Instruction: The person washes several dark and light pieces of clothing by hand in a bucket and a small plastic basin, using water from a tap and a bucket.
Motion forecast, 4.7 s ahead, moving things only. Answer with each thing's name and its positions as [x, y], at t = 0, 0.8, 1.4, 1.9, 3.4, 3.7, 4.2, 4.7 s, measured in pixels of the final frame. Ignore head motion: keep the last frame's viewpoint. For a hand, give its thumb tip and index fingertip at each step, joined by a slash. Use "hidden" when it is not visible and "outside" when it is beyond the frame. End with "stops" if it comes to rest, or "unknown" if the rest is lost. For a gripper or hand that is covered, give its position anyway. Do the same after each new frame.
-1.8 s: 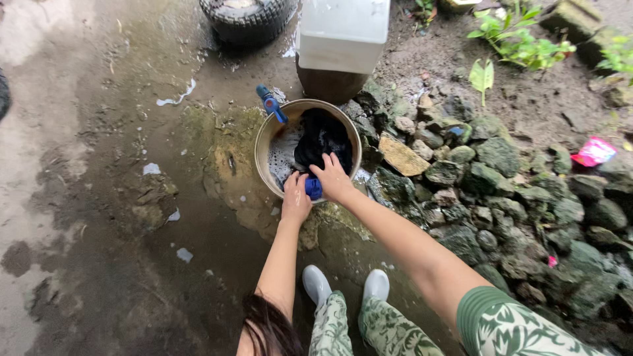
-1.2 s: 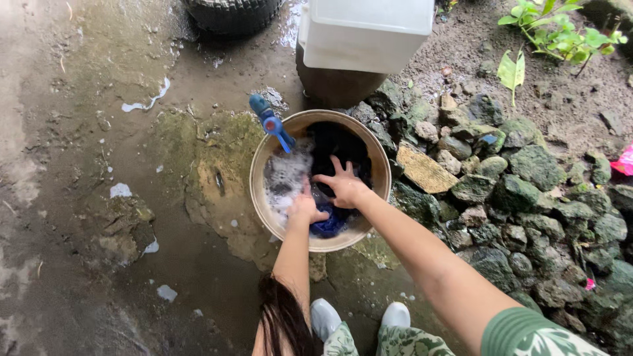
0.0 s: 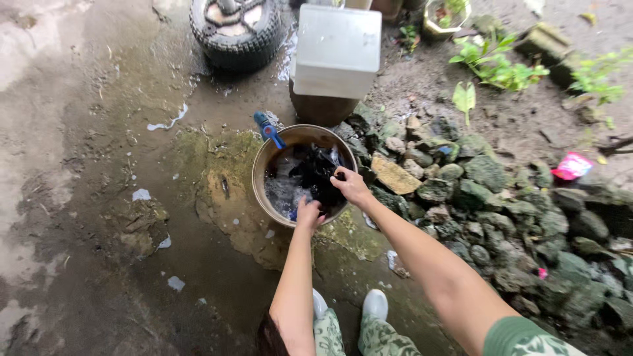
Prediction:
black garment: [320, 178] [471, 257] outside outside outside outside outside outside
left hand: [315, 201]/[307, 197] [440, 263]/[451, 250] outside outside outside outside outside outside
right hand: [331, 179]/[336, 178] [564, 326]/[577, 341] outside unknown

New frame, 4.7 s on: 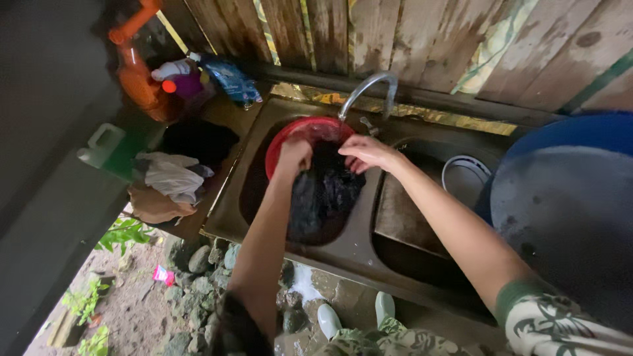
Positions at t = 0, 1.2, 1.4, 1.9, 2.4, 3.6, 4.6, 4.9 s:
black garment: [324, 188] [317, 162] [315, 164] [314, 157] [311, 158] [298, 169] [295, 159] [307, 154]
left hand: [308, 143]/[313, 141] [316, 176]/[301, 169] [319, 191]/[308, 185] [292, 133]/[295, 131] [315, 157]/[313, 139] [310, 168]/[301, 168] [300, 149]/[311, 146] [270, 120]/[280, 118]
right hand: [341, 152]/[343, 153] [321, 192]/[326, 177] [318, 190]/[325, 175] [325, 134]/[336, 123] [335, 154]/[337, 149] [320, 167]/[323, 163] [309, 144]/[311, 144] [328, 139]/[328, 131]

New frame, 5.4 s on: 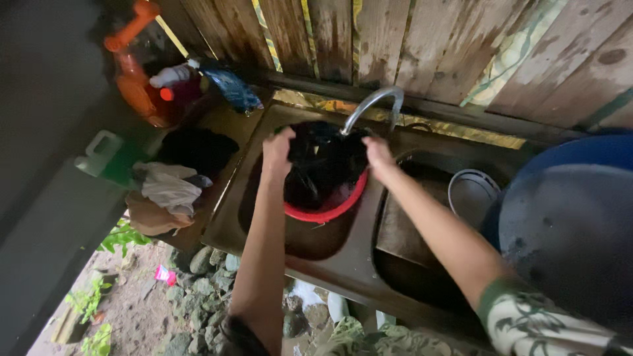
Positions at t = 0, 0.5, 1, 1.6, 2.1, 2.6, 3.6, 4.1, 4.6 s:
black garment: [322, 163] [314, 166] [319, 167] [321, 171] [331, 169] [342, 161] [332, 170] [311, 167] [321, 168]
left hand: [291, 135]/[291, 135] [312, 202]/[310, 178] [333, 200]/[328, 198] [317, 126]/[319, 129] [312, 149]/[297, 136] [312, 139]/[322, 137] [327, 135]/[317, 133] [321, 186]/[319, 180] [327, 186]/[325, 180]
right hand: [357, 149]/[363, 136] [338, 180]/[341, 173] [328, 191]/[330, 186] [332, 183]/[331, 158] [356, 136]/[359, 119] [364, 149]/[365, 133] [341, 158]/[347, 136] [325, 192]/[329, 182] [333, 196]/[335, 193]

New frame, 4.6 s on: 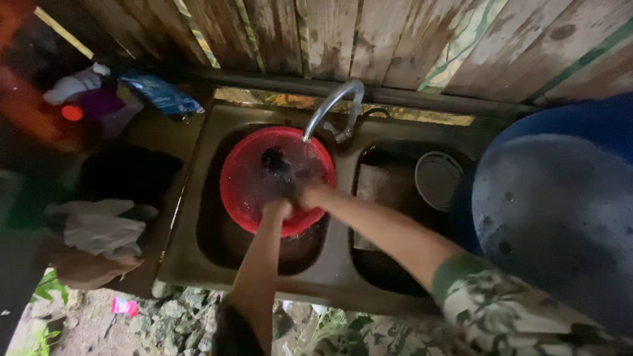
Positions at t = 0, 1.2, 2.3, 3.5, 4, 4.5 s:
black garment: [282, 173] [280, 188] [280, 176] [305, 186] [301, 186] [294, 181]
left hand: [291, 190]/[287, 184] [268, 222]/[261, 171] [286, 190]/[279, 180] [328, 164]/[297, 126] [316, 140]/[306, 136] [305, 147]/[306, 134]
right hand: [299, 202]/[300, 198] [309, 188]/[288, 172] [291, 196]/[291, 193] [312, 150]/[309, 135] [291, 178]/[300, 139] [297, 176]/[294, 173]

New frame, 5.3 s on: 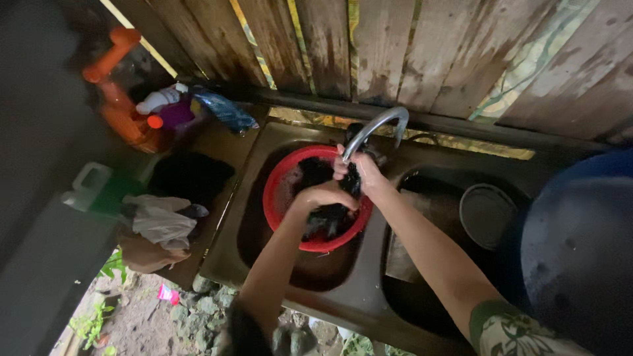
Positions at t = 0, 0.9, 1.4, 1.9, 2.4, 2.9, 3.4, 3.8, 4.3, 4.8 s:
black garment: [334, 190] [328, 199] [331, 201] [335, 198] [326, 193] [343, 190] [339, 183] [336, 174] [356, 182] [359, 182]
left hand: [352, 205]/[353, 198] [349, 140]/[343, 135] [348, 131]/[351, 145] [355, 186]/[360, 198] [372, 181]/[357, 182] [369, 169]/[349, 139] [318, 146]/[342, 167] [355, 186]/[342, 174] [339, 226]/[322, 180] [341, 222]/[322, 172]
right hand: [340, 148]/[343, 155] [335, 179]/[343, 170] [336, 181]/[341, 174] [350, 125]/[353, 144] [352, 145]/[352, 150] [338, 187]/[333, 183] [345, 150]/[343, 151] [330, 151]/[332, 149] [358, 170]/[354, 167] [376, 157]/[371, 159]

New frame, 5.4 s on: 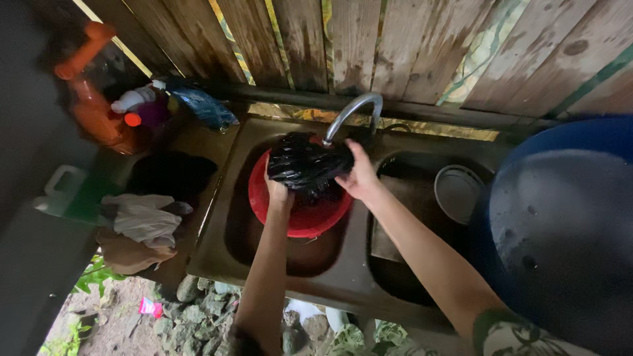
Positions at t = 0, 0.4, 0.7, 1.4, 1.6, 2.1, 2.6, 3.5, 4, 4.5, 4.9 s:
black garment: [308, 165] [313, 170] [333, 164] [325, 181] [315, 172] [322, 169] [311, 168] [331, 169] [338, 165] [337, 165] [314, 170]
left hand: [283, 162]/[282, 152] [305, 174]/[300, 157] [302, 191]/[303, 174] [320, 177]/[320, 160] [303, 168]/[306, 157] [294, 155]/[309, 159] [308, 172]/[297, 152] [326, 163]/[321, 153] [320, 162]/[326, 159] [308, 141]/[301, 143] [310, 148]/[301, 150]
right hand: [351, 142]/[339, 144] [340, 146]/[324, 148] [349, 144]/[352, 135] [336, 156]/[321, 165] [337, 152]/[320, 157] [349, 144]/[344, 145] [332, 154]/[325, 156] [352, 155]/[347, 157] [349, 158]/[343, 156] [337, 158]/[344, 153] [322, 146]/[309, 155]

